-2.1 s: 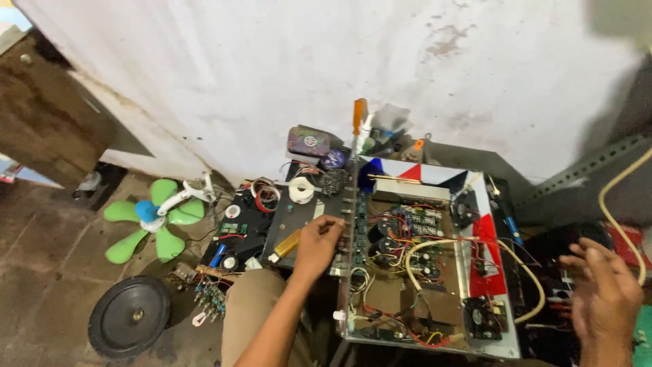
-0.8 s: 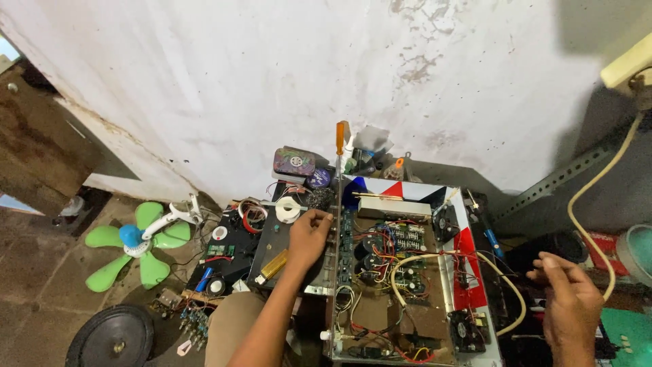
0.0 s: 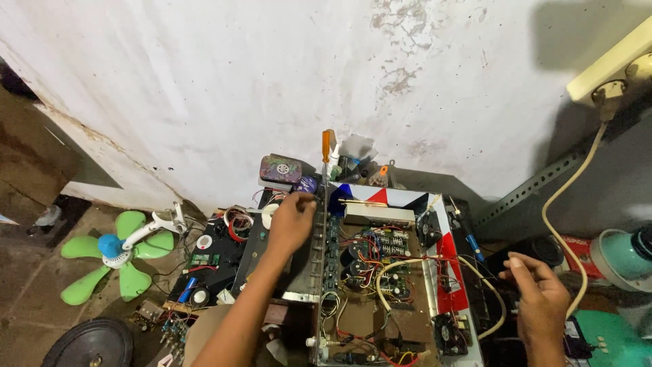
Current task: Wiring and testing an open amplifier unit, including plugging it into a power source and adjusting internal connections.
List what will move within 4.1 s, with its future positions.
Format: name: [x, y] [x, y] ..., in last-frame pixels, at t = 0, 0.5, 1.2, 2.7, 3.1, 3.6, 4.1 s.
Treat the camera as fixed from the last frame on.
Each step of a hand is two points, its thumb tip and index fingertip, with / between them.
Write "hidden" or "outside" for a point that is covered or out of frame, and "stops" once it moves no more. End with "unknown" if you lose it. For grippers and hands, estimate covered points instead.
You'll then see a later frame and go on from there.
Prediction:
thin black wire: [503, 270] [498, 265] [489, 276] [463, 259] [497, 261] [493, 260] [492, 261]
left hand: [314, 205]/[312, 198] [318, 209]/[318, 214] stops
right hand: [515, 260]/[512, 256] [505, 261]/[503, 257] [489, 276]/[488, 275] [468, 265]/[471, 254] [502, 258]/[501, 254] [501, 258]/[497, 256] [501, 258]/[495, 257]

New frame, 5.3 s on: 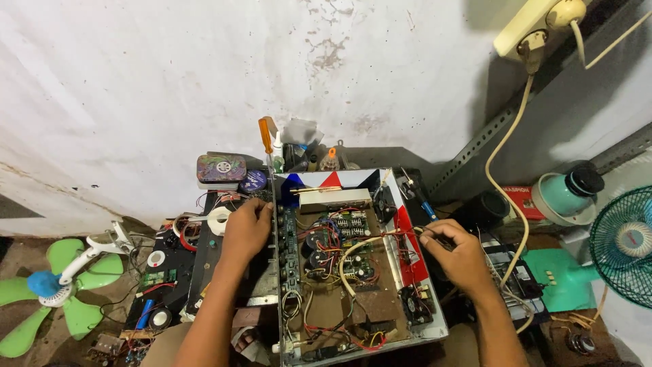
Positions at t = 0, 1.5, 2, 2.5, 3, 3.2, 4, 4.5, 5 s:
thin black wire: [420, 232] [430, 225] [443, 223] [424, 231] [421, 232] stops
right hand: [422, 241]/[421, 236] [433, 227]/[433, 221] [448, 222]/[448, 217] [430, 236]/[439, 206] [429, 239]/[432, 210] [428, 239]/[431, 210] [425, 238]/[430, 210] [425, 239]/[426, 214] [423, 239]/[425, 215]

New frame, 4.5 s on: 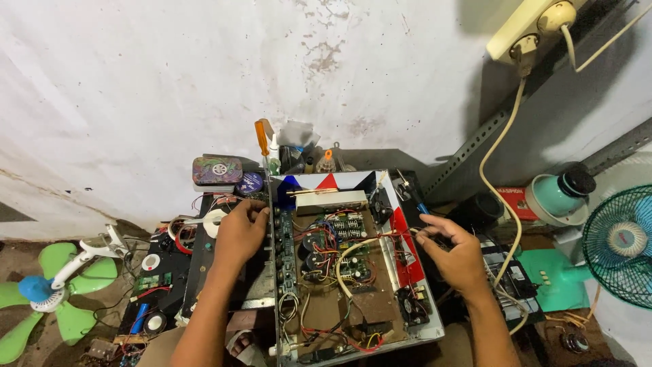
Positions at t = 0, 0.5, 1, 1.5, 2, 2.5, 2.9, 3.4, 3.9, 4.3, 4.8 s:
thin black wire: [415, 232] [414, 232] [414, 232] [415, 231] [416, 232] [414, 232] [414, 230] [415, 230] [436, 221] [438, 221] [453, 219]
left hand: [267, 214]/[264, 211] [266, 214]/[263, 210] [265, 214]/[262, 209] [267, 214]/[263, 210] [267, 212]/[262, 208] [265, 212]/[261, 208] [265, 213]/[261, 208] [264, 210]/[261, 207] [263, 209]/[263, 211] [264, 210]/[263, 214] [256, 223]/[255, 224]
right hand: [421, 241]/[422, 216] [418, 241]/[421, 216] [419, 240]/[419, 217] [421, 239]/[420, 217] [421, 238]/[420, 216] [419, 238]/[418, 218] [419, 238]/[419, 218] [420, 238]/[419, 218] [443, 222]/[441, 215] [445, 221]/[445, 214] [461, 215]/[459, 214]

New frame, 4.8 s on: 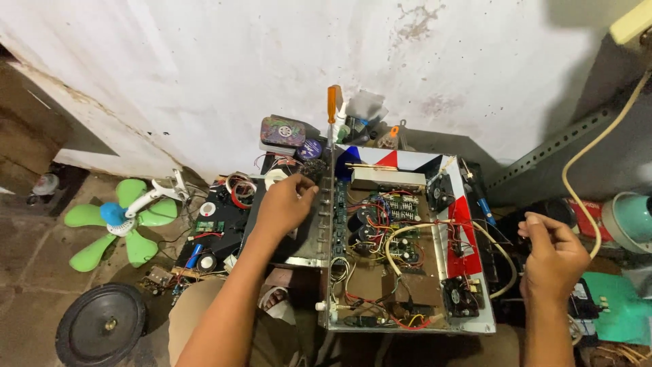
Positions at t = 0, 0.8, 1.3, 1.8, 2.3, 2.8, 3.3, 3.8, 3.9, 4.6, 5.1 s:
thin black wire: [523, 220] [523, 218] [514, 222] [513, 222] [513, 221] [512, 222] [508, 222] [505, 223] stops
left hand: [316, 189]/[313, 190] [322, 254]/[315, 267] [318, 257]/[317, 267] [319, 257]/[318, 265] [314, 263]/[316, 263] [307, 249]/[312, 263] [322, 243]/[317, 251] [324, 252]/[312, 266] [322, 251]/[316, 265] [317, 250]/[313, 267] [317, 249]/[311, 268]
right hand: [533, 217]/[531, 216] [535, 218]/[532, 217] [522, 220]/[522, 216] [524, 222]/[520, 218] [524, 222]/[521, 218] [524, 221]/[519, 219] [519, 221]/[516, 218] [513, 223]/[509, 220] stops

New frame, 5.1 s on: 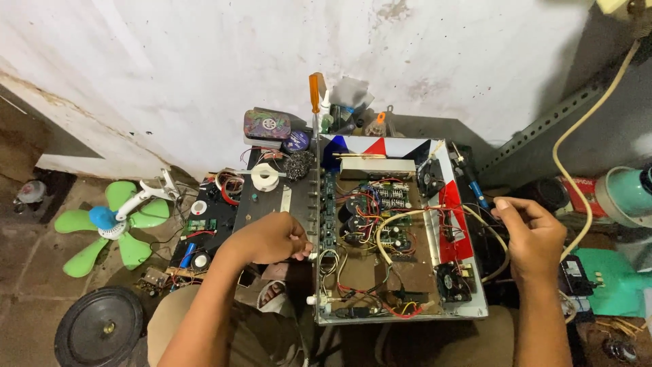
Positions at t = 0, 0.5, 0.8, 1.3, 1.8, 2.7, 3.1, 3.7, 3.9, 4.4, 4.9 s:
right hand: [501, 202]/[498, 199] [501, 202]/[498, 201] [501, 203]/[499, 201] [501, 204]/[499, 201] [502, 205]/[499, 202] [500, 205]/[498, 202] [500, 205]/[499, 203] [500, 204]/[497, 198] [441, 251]/[431, 235] [375, 298]/[357, 286] [383, 281]/[353, 280]

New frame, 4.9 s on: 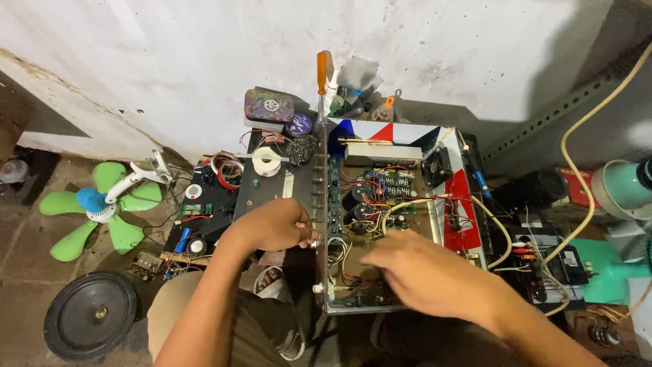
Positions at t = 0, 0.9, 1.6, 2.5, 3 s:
left hand: [297, 226]/[296, 249] [306, 229]/[296, 248] [354, 290]/[345, 284] [382, 260]/[369, 245] [265, 160]/[291, 169]
right hand: [392, 269]/[360, 268] [414, 264]/[376, 254] [563, 304]/[549, 290] [537, 302]/[525, 293] [544, 296]/[536, 288]

